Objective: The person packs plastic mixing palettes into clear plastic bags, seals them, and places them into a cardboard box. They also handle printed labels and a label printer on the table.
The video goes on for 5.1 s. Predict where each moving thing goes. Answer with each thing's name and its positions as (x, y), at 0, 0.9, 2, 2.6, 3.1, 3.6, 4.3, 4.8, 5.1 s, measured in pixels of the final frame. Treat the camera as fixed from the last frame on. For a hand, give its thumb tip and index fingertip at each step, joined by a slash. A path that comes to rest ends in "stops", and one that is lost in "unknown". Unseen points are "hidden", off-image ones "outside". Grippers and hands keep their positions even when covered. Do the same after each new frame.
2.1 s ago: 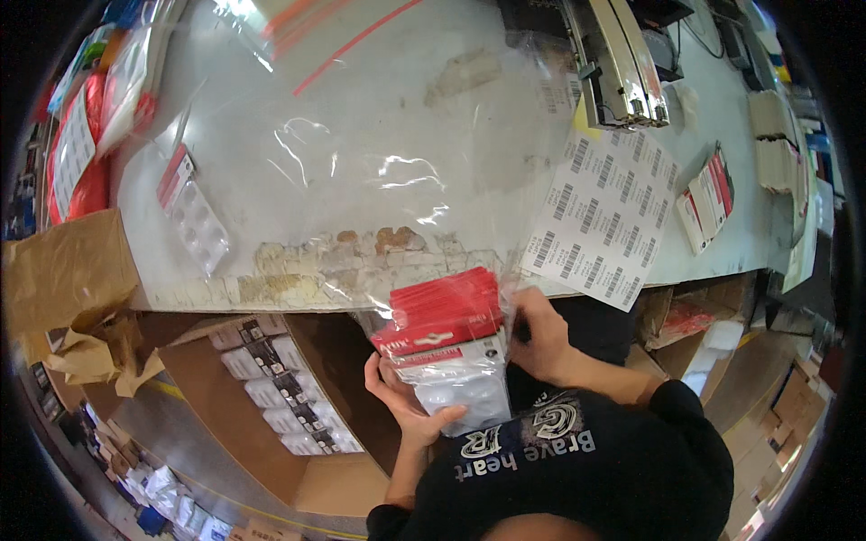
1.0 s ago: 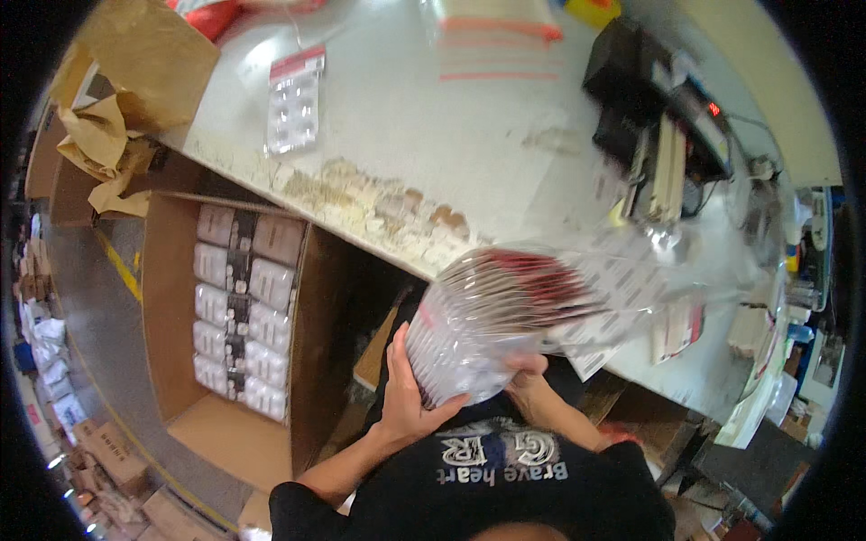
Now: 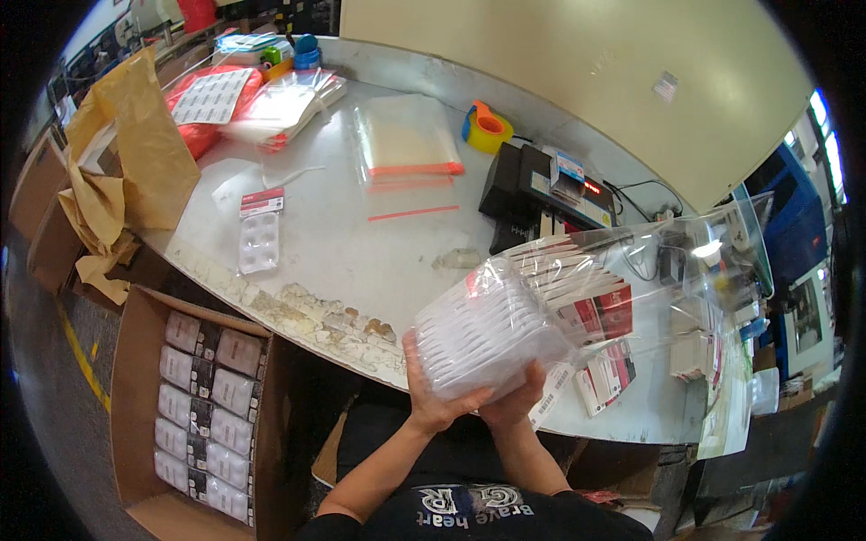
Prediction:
clear bag of packaged palettes: (507, 318) (462, 307) (402, 304) (377, 301) (384, 305) (382, 303) (379, 303) (396, 391) (412, 454)
left hand: (488, 395)/(433, 322) (429, 378)/(384, 325) (378, 352)/(376, 333) (384, 401)/(348, 385) (351, 403)/(345, 404) (348, 404)/(344, 408) (353, 406)/(370, 404) (292, 422)/(295, 411) (316, 445)/(321, 452)
right hand: (529, 367)/(498, 327) (452, 355)/(449, 322) (391, 353)/(392, 337) (426, 423)/(425, 421) (380, 419)/(384, 410) (389, 438)/(392, 416) (473, 402)/(456, 397) (508, 405)/(510, 398) (497, 431)/(494, 429)

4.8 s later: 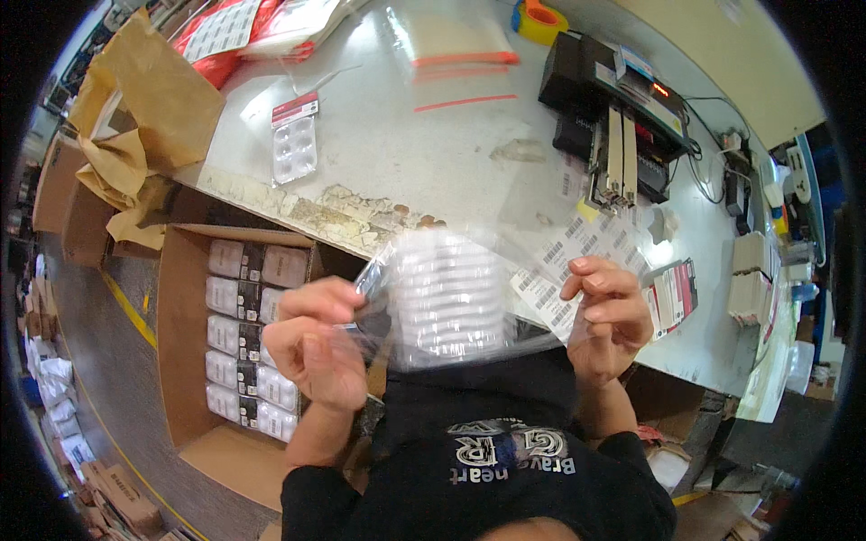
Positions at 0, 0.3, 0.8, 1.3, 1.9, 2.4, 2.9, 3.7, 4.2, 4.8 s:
clear bag of packaged palettes: (449, 298) (465, 375) (460, 365) (444, 292) (439, 190) stops
sheet of barcode labels: (579, 264) (579, 264) (579, 264) (579, 264) (563, 308) (559, 325) (556, 334) (555, 305) (572, 269) (572, 269)
single barcode sticker: hidden hidden hidden hidden hidden hidden (571, 280) (576, 266) (549, 220) (463, 194)
left hand: (324, 342)/(329, 328) (356, 365)/(363, 372) (406, 354)/(398, 353) (465, 350)/(417, 261) (532, 292)/(523, 265) (551, 278)/(542, 254) (558, 269)/(554, 262) (558, 238)/(543, 241) (555, 275)/(561, 257) (476, 247)/(466, 214)
right hand: (581, 321)/(584, 313) (562, 350)/(558, 347) (501, 342)/(498, 341) (464, 343)/(477, 298) (544, 333)/(564, 303) (568, 273)/(582, 257) (564, 288)/(577, 276) (588, 287)/(591, 270) (574, 209)/(576, 205) (470, 172)/(475, 165)

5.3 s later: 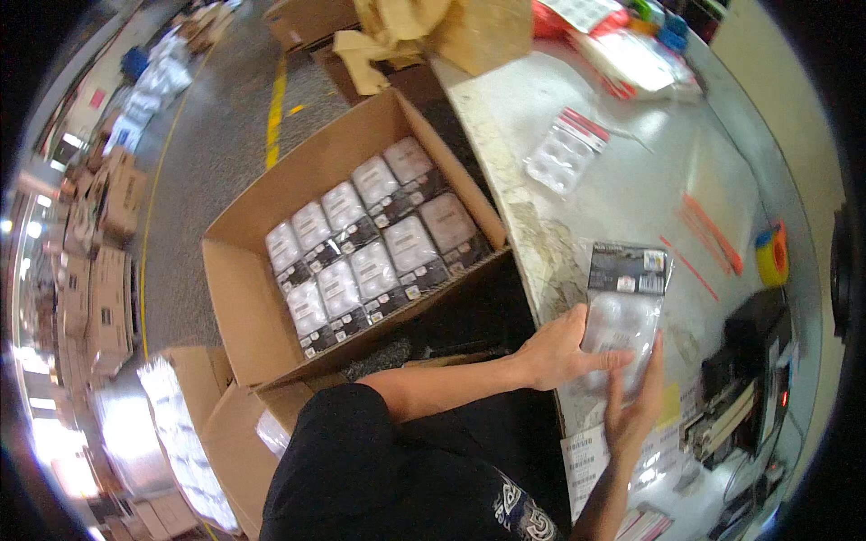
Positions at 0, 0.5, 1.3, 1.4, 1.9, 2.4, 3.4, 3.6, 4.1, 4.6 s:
clear bag of packaged palettes: (622, 314) (278, 227) (262, 275) (264, 275) hidden hidden hidden hidden hidden hidden
left hand: (617, 351)/(593, 320) (285, 256)/(264, 222) (263, 279)/(277, 275) (264, 282)/(279, 276) (342, 239)/(348, 222) (633, 432)/(650, 431) (550, 521)/(567, 514) (550, 521)/(567, 514) (556, 535)/(571, 531) outside
right hand: (620, 371)/(654, 338) (546, 358)/(552, 319) (576, 383)/(587, 349) (576, 382)/(587, 349) (562, 436)/(590, 411) (332, 532)/(325, 535) (405, 514)/(395, 525) (404, 511)/(395, 522) outside outside

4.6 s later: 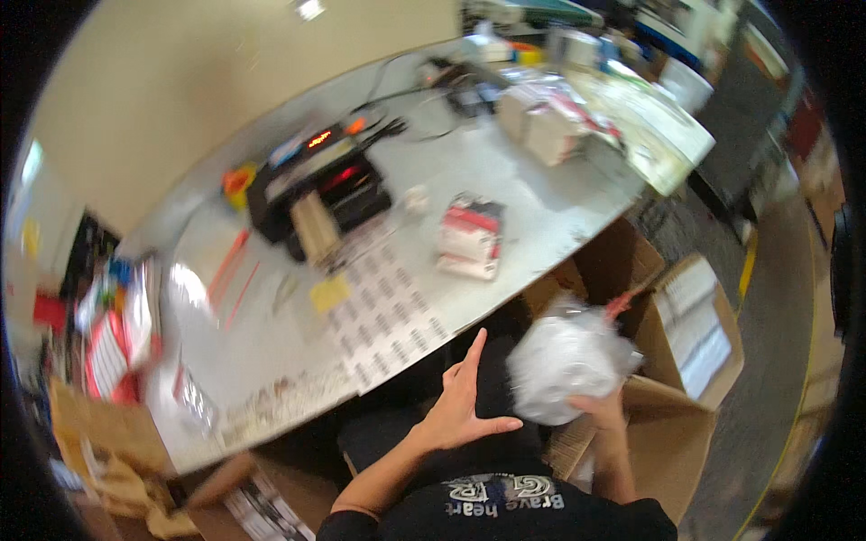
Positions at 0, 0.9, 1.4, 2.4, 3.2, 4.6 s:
stack of bagged white palettes: (566, 365) (368, 345) stops
crumpled white tissue: (415, 202) (426, 187) (427, 187) (422, 191) (402, 223) (403, 183)
left hand: (512, 426)/(476, 341) (349, 356)/(320, 343) (328, 337)/(318, 325) (320, 343)/(312, 332) stops
right hand: (571, 399)/(594, 345) (441, 188)/(431, 175) (427, 187)/(429, 186) (424, 197)/(422, 191) (421, 220)/(407, 213) (452, 159)/(457, 162)

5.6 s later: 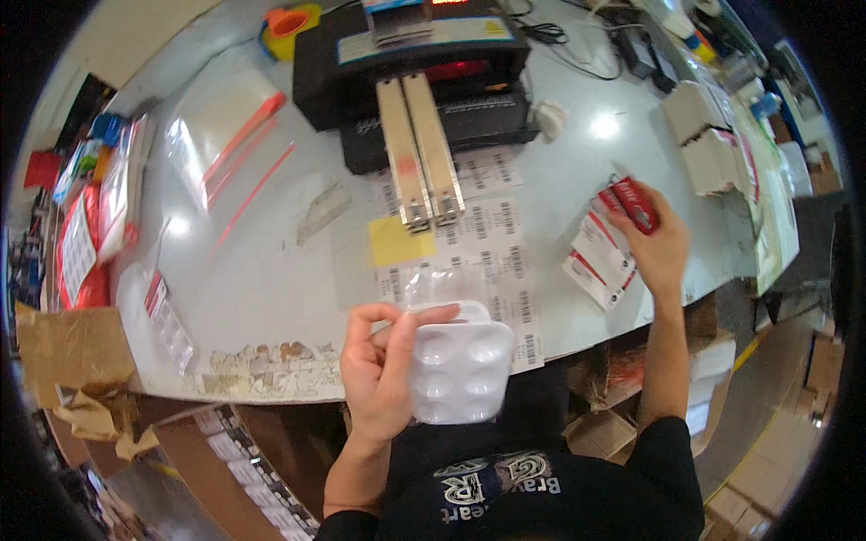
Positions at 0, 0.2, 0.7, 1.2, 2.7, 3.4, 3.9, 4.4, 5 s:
white palette in clear sleeve: (460, 372) (475, 387) (477, 403) (445, 399) (302, 315) stops
red Artix header card: (631, 207) (514, 299) (501, 323) (430, 302) (277, 251) stops
white palette in clear sleeve: hidden hidden hidden hidden (454, 361) (471, 372) (480, 380) (446, 370) (446, 342)
red Artix header card: hidden hidden hidden hidden (597, 214) (454, 272) (484, 293) (435, 274) (419, 244)
left hand: (404, 320)/(413, 310) (442, 335)/(453, 324) (449, 354)/(455, 353) (381, 334)/(400, 335) (402, 319)/(389, 316) (438, 327)/(444, 331) (439, 328)/(441, 325) (383, 313)/(395, 309) (381, 280)/(389, 300)
right hand: (609, 209)/(632, 183) (518, 310)/(516, 269) (482, 331)/(492, 304) (504, 323)/(495, 325) (596, 233)/(619, 201) (448, 292)/(472, 270) (468, 310)/(486, 276) (499, 299)/(494, 306) (479, 261)/(478, 266)

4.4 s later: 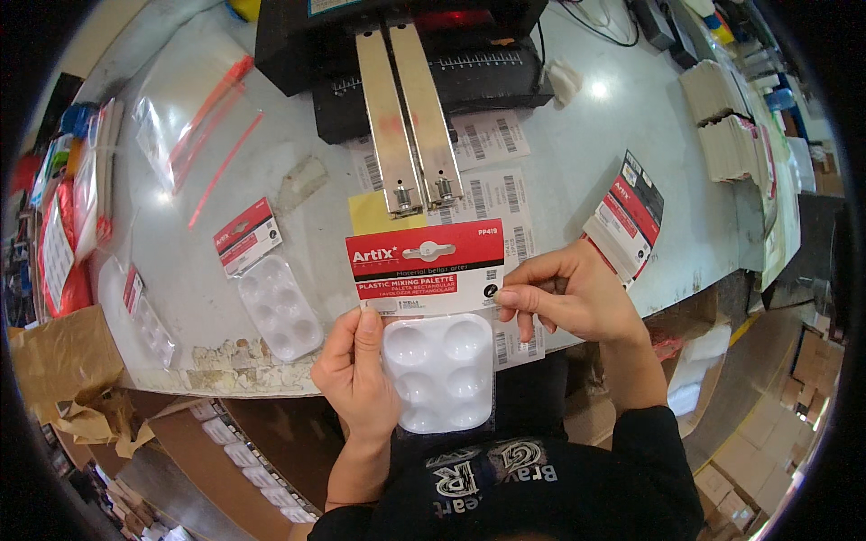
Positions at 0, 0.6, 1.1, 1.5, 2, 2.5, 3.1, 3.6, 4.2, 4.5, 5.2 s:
white palette in clear sleeve: (440, 372) (437, 338) (432, 302) (257, 315) stops
red Artix header card: (428, 268) (409, 230) (403, 197) (228, 244) stops
white palette in clear sleeve: hidden hidden hidden (448, 357) (455, 370) (464, 381) (431, 365) (427, 335) (432, 301) (435, 300) (250, 334)
red Artix header card: hidden hidden hidden (623, 206) (590, 258) (488, 293) (418, 265) (410, 229) (403, 192) (406, 191) (210, 273)
left hand: (367, 315)/(381, 306) (365, 269)/(375, 290) (357, 228)/(367, 253) (229, 266)/(226, 277) (427, 321)/(426, 338) (429, 330)/(436, 331) (362, 304)/(381, 303) (356, 254)/(373, 278) (362, 228)/(377, 255) (365, 223)/(381, 245) (402, 302)/(391, 300)
right hand: (503, 298)/(496, 303) (479, 249)/(478, 253) (470, 205)/(464, 214) (620, 201)/(651, 164) (591, 270)/(595, 206) (476, 317)/(486, 274) (494, 299)/(489, 302) (474, 255)/(473, 259) (474, 209)/(472, 216) (476, 202)/(469, 209) (617, 221)/(637, 180)

